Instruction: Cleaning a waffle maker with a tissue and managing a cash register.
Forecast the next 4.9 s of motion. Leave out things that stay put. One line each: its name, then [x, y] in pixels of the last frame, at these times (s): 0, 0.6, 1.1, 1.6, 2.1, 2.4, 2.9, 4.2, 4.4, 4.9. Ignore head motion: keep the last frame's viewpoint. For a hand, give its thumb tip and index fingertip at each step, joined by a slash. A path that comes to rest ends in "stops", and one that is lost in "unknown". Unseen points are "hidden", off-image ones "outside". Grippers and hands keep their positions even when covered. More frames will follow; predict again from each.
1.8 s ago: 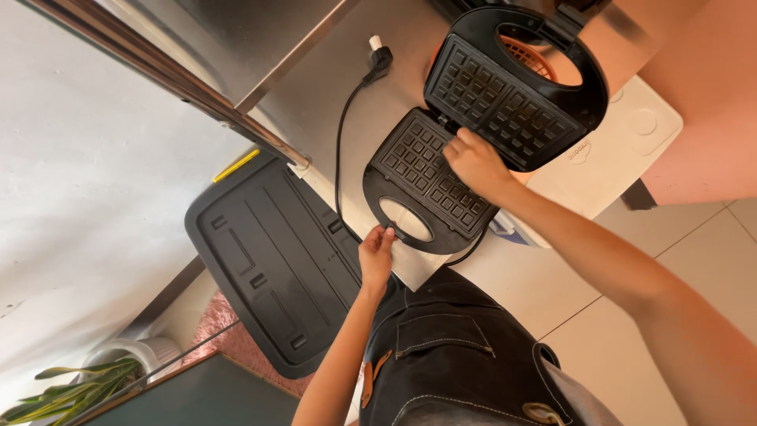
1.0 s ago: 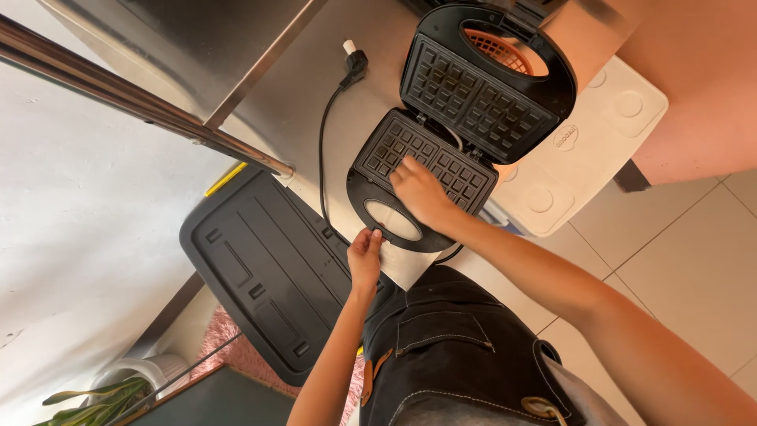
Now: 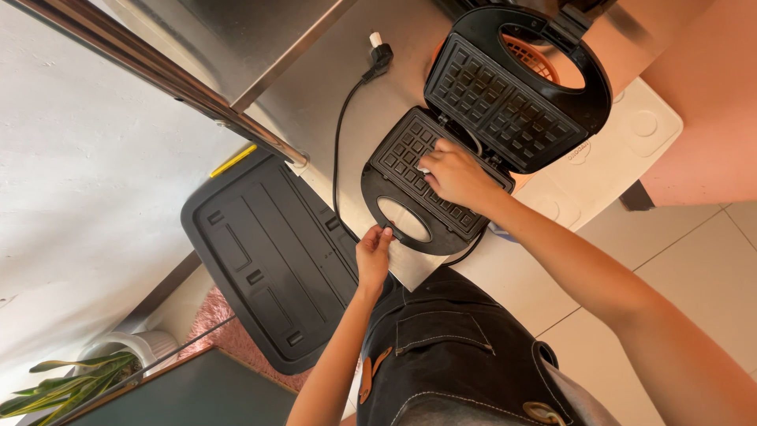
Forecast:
white crumpled tissue: [423, 168] [418, 160] [421, 161] [425, 163] [447, 180] [422, 211] [419, 222] [408, 183] [405, 166] [392, 168]
black waffle maker: [471, 135] [457, 136] [450, 140] [458, 148] [463, 145] stops
left hand: [390, 229]/[395, 231] [385, 233]/[391, 233] [384, 235]/[390, 234] [391, 243]/[395, 241] [377, 243]/[368, 229] [414, 228]/[410, 205] [414, 228]/[412, 219] [388, 236]/[381, 205] [382, 235]/[379, 212] [378, 236]/[376, 215]
right hand: [427, 178]/[423, 169] [418, 163]/[418, 159] [408, 167]/[411, 172] [431, 164]/[427, 158] [453, 187]/[445, 172] [433, 212]/[427, 197] [432, 223]/[439, 219] [414, 192]/[418, 188] [411, 167]/[409, 167] [394, 158]/[398, 164]

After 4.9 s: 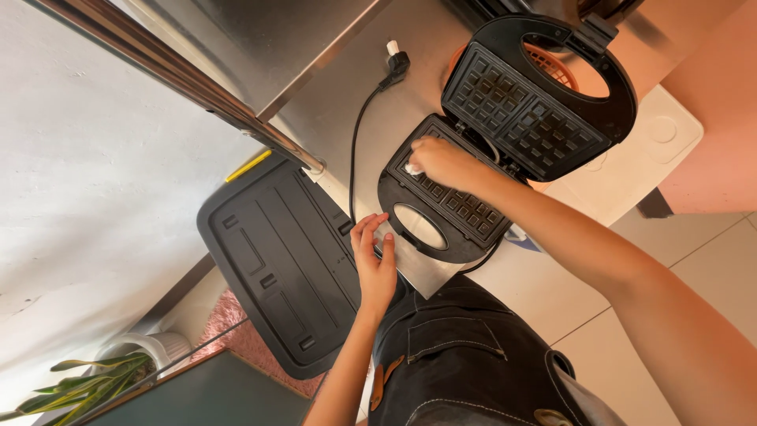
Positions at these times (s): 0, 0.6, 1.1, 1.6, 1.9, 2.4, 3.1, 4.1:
white crumpled tissue: [412, 169] [454, 165] [442, 167] [453, 170] [444, 176] [462, 201] [483, 235] [503, 219]
black waffle maker: [486, 144] [486, 144] [486, 144] [495, 144] [489, 146] [483, 166] stops
left hand: [389, 232]/[389, 212] [388, 233]/[390, 214] [398, 235]/[388, 224] [415, 234]/[396, 231] [415, 236]/[396, 233] [381, 237]/[371, 230] [492, 271]/[486, 232] [422, 242]/[426, 259]
right hand: [415, 160]/[418, 166] [454, 162]/[453, 163] [447, 164]/[444, 172] [447, 152]/[451, 175] [445, 169]/[442, 176] [464, 193]/[458, 195] [480, 238]/[478, 228] [497, 222]/[503, 212]

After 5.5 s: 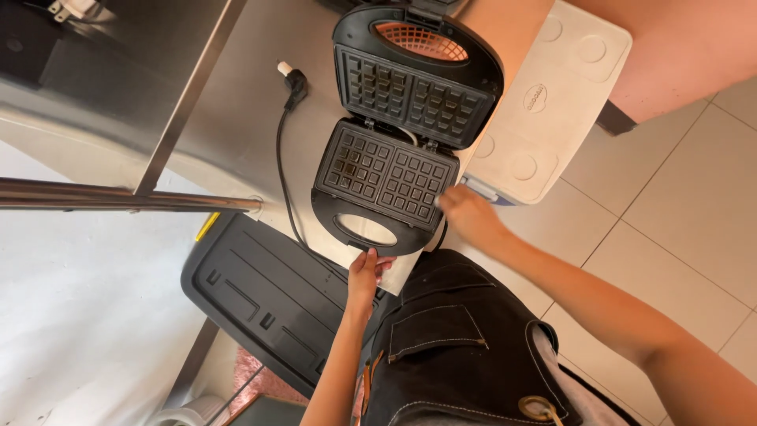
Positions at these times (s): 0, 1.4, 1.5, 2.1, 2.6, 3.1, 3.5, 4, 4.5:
white crumpled tissue: [439, 201] [450, 181] [445, 173] [433, 214] [430, 223] [465, 219] [496, 202] [493, 215] [467, 45]
black waffle maker: [400, 136] [387, 141] [388, 138] [391, 136] [390, 138] [408, 145] [403, 196] stops
left hand: [370, 251]/[381, 250] [370, 250]/[382, 252] [371, 250]/[383, 253] [372, 244]/[383, 250] [374, 241]/[385, 250] [385, 246]/[395, 249] [381, 289]/[389, 286] [362, 305]/[344, 294] [323, 311]/[312, 299]
right hand: [446, 199]/[446, 203] [455, 179]/[454, 173] [449, 181]/[446, 174] [439, 218]/[436, 214] [433, 226]/[431, 223] [471, 210]/[471, 220] [505, 207]/[500, 203] [494, 222]/[496, 211] [471, 34]/[459, 43]

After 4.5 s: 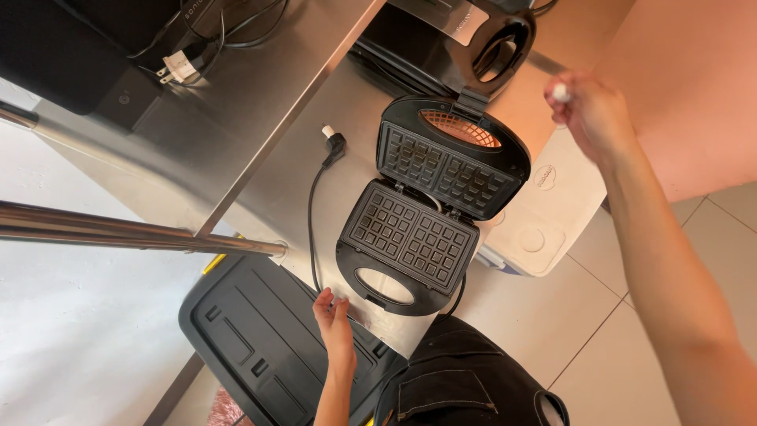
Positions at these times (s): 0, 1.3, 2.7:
black waffle maker: [429, 201] [447, 221] hidden
left hand: [344, 303]/[333, 290] [371, 274]/[384, 266] [506, 287]/[515, 275]
right hand: [565, 83]/[553, 88] [390, 277]/[406, 273] outside

